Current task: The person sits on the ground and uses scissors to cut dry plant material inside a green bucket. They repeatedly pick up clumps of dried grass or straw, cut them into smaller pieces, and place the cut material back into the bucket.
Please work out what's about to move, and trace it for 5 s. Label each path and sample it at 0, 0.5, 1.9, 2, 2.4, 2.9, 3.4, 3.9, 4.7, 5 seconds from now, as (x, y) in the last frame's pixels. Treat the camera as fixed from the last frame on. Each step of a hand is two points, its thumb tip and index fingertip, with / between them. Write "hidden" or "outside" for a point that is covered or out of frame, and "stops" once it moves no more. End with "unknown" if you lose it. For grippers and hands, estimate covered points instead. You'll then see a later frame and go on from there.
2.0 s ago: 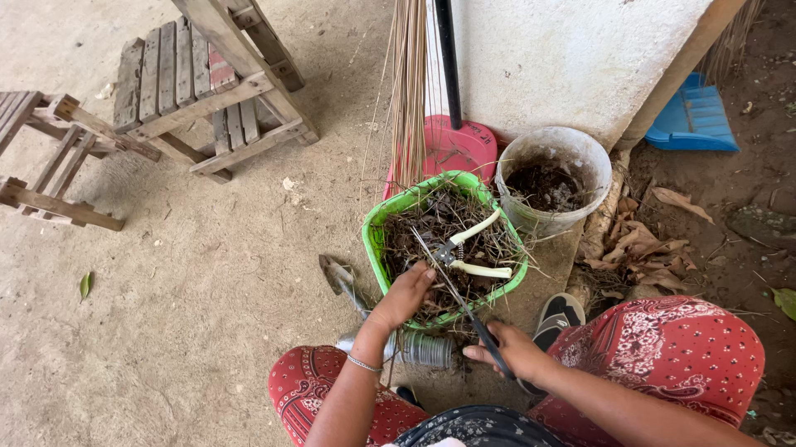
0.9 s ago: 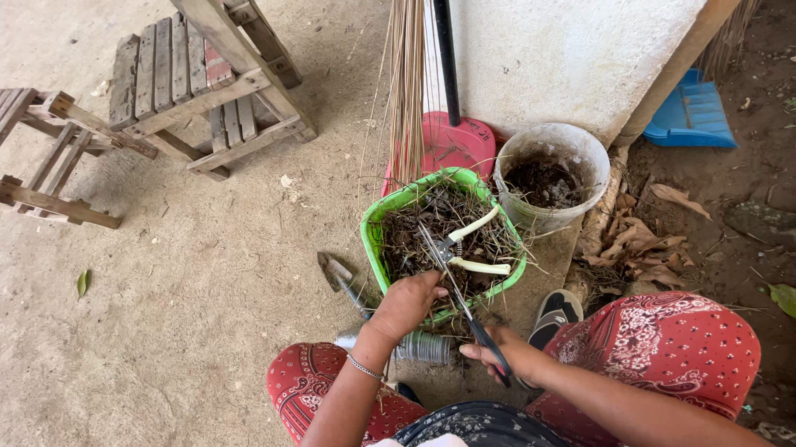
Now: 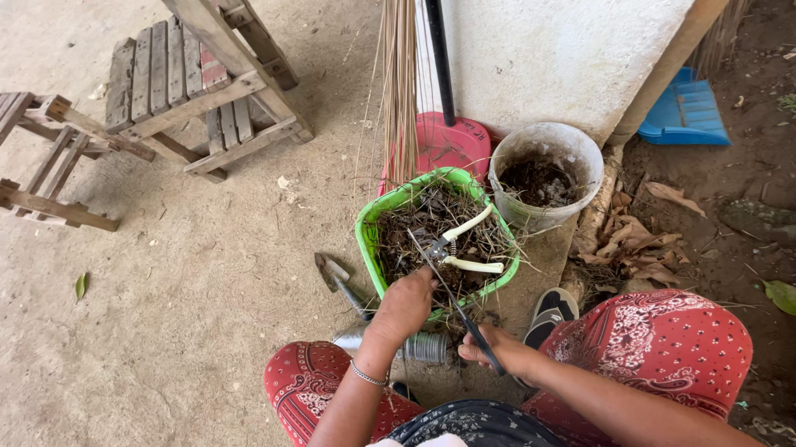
small bunch of dry stems: (427, 284) (424, 281) (422, 289) (423, 288) (398, 249) (428, 279) (436, 292) (432, 283) (424, 280) (424, 280)
left hand: (434, 282)/(427, 284) (435, 280)/(422, 277) (432, 280)/(430, 292) (432, 279)/(427, 293) (404, 256)/(399, 251) (441, 281)/(427, 279) (444, 296)/(431, 300) (439, 281)/(434, 287) (433, 281)/(423, 292) (434, 280)/(423, 291)

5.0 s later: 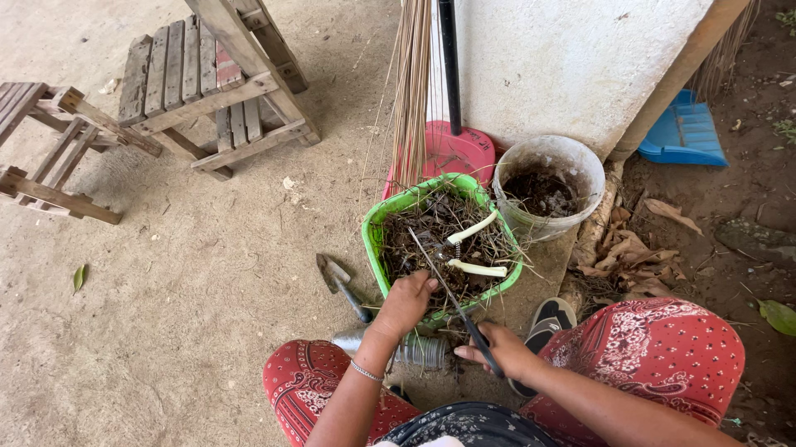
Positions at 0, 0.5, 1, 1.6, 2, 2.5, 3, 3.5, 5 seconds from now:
large black-handled scissors: (461, 314) (465, 310) (505, 225) (515, 199) (518, 202) (514, 224) (515, 219) (523, 206) (517, 190)
cream-handled pruning shears: (465, 251) (465, 251) (465, 251) (479, 249) (417, 203) (463, 341) (483, 362) (473, 353) (473, 353)
small bunch of dry stems: (427, 279) (432, 273) (390, 202) hidden hidden hidden hidden hidden hidden
left hand: (437, 279)/(426, 290) (441, 278)/(431, 286) (392, 209)/(390, 207) (494, 289)/(489, 211) (450, 223)/(380, 160) (457, 393)/(491, 297) (493, 388)/(473, 336) (500, 251)/(491, 230) (463, 195)/(448, 170)
right hand: (459, 352)/(477, 350) (462, 343)/(478, 348) (502, 273)/(521, 280) (514, 242)/(546, 239) (520, 246)/(555, 247) (522, 264)/(548, 253) (517, 262)/(550, 262) (523, 249)/(553, 243) (513, 231)/(534, 238)

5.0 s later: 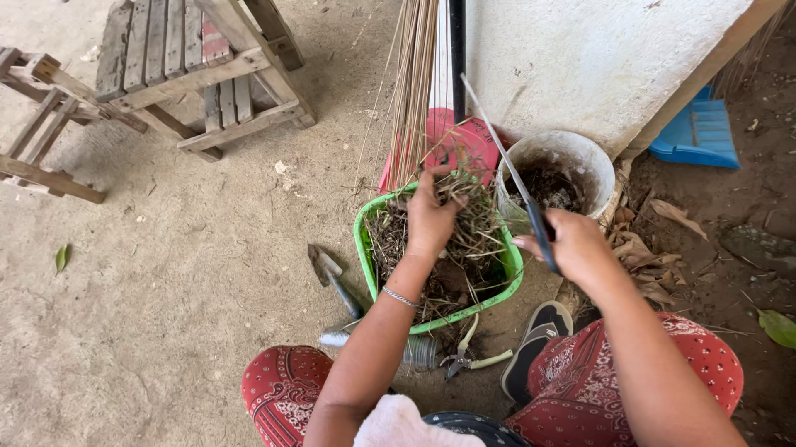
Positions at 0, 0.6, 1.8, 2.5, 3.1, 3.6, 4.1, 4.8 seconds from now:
large black-handled scissors: (525, 196) (440, 204) (407, 194) (517, 248) (497, 339) (484, 319) (468, 319) (477, 338)
large clump of dry grass: (461, 199) (412, 231) (401, 222) (401, 208) (392, 211) (411, 217) (392, 229) (410, 216)
left hand: (466, 200)/(452, 172) (407, 236)/(386, 216) (404, 265)/(398, 237) (418, 248)/(437, 214) (410, 238)/(422, 234) (429, 247)/(442, 238) (418, 262)/(425, 236) (424, 234)/(429, 231)
right hand: (518, 241)/(540, 248) (466, 249)/(470, 208) (426, 233)/(435, 200) (512, 298)/(505, 300) (529, 372)/(491, 397) (514, 330)/(478, 362) (460, 353)/(471, 361) (518, 348)/(478, 387)

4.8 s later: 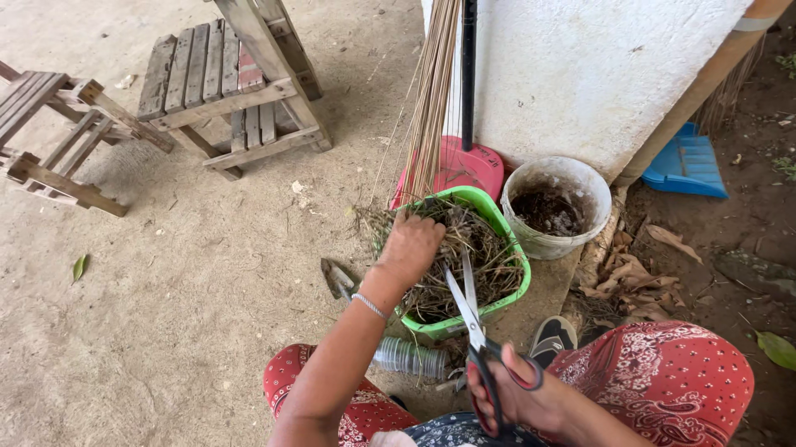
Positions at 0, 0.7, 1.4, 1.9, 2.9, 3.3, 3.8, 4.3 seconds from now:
large black-handled scissors: (476, 333) (479, 327) (449, 299) (482, 337) (452, 290) (485, 329) (501, 343) (445, 307)
large clump of dry grass: (417, 223) (407, 241) (431, 247) (413, 243) (429, 259) (412, 220) (380, 158) (340, 96)
left hand: (429, 240)/(434, 237) (420, 264)/(412, 246) (440, 274)/(427, 240) (415, 260)/(409, 240) (424, 290)/(412, 261) (400, 236)/(393, 210) (370, 189)/(360, 170) (323, 141)/(321, 111)
right hand: (514, 341)/(477, 380) (504, 349)/(479, 376) (462, 300)/(451, 329) (524, 352)/(487, 395) (448, 317)/(460, 338) (508, 348)/(493, 376) (522, 374)/(510, 388) (456, 312)/(457, 347)

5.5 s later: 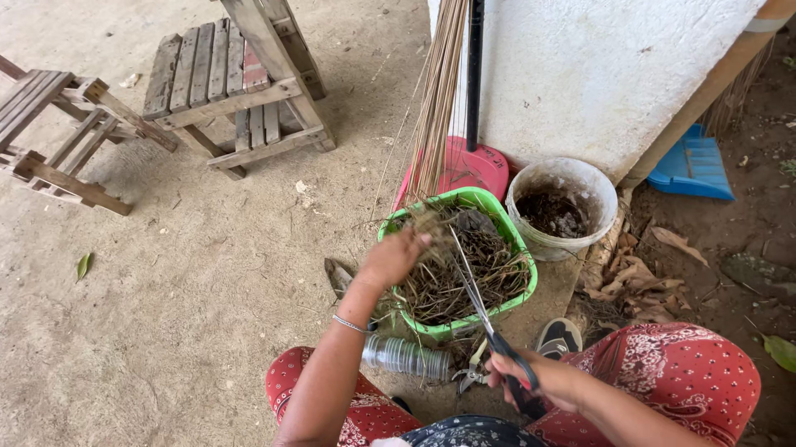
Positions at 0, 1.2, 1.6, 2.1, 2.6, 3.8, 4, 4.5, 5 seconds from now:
large clump of dry grass: (428, 236) (435, 274) (436, 266) (434, 285) (439, 276) (431, 265) (423, 257) (441, 290) (448, 291)
left hand: (427, 237)/(410, 231) (453, 286)/(426, 270) (443, 266)/(432, 270) (446, 288)/(431, 269) (449, 282)/(436, 263) (433, 270)/(424, 260) (428, 259)/(414, 249) (453, 293)/(436, 289) (455, 296)/(440, 296)
right hand: (497, 356)/(489, 369) (474, 348)/(492, 361) (478, 347)/(482, 364) (470, 347)/(486, 359) (467, 345)/(484, 357) (474, 361)/(488, 366) (482, 370)/(491, 377) (471, 350)/(483, 363) (472, 350)/(478, 355)

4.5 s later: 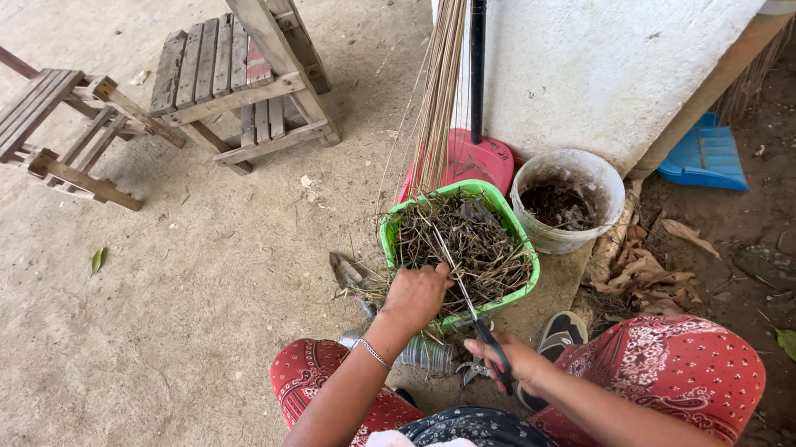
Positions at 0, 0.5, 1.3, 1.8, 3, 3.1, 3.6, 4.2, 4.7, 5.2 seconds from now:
large clump of dry grass: (439, 282) (446, 283) (445, 282) (417, 245) (435, 286) (434, 278) (424, 271) (430, 315) (437, 289) (436, 288)
left hand: (451, 285)/(434, 282) (452, 288)/(438, 288) (452, 291)/(435, 288) (425, 254)/(397, 230) (447, 277)/(435, 281) (443, 268)/(433, 272) (430, 262)/(424, 262) (448, 316)/(413, 257) (433, 292)/(434, 274) (444, 285)/(438, 278)
right hand: (471, 341)/(484, 354) (472, 341)/(479, 346) (466, 334)/(480, 341) (481, 353)/(486, 361) (469, 338)/(486, 345) (469, 341)/(484, 350) (479, 350)/(485, 355) (466, 343)/(479, 346) (471, 344)/(483, 349) (475, 351)/(489, 352)

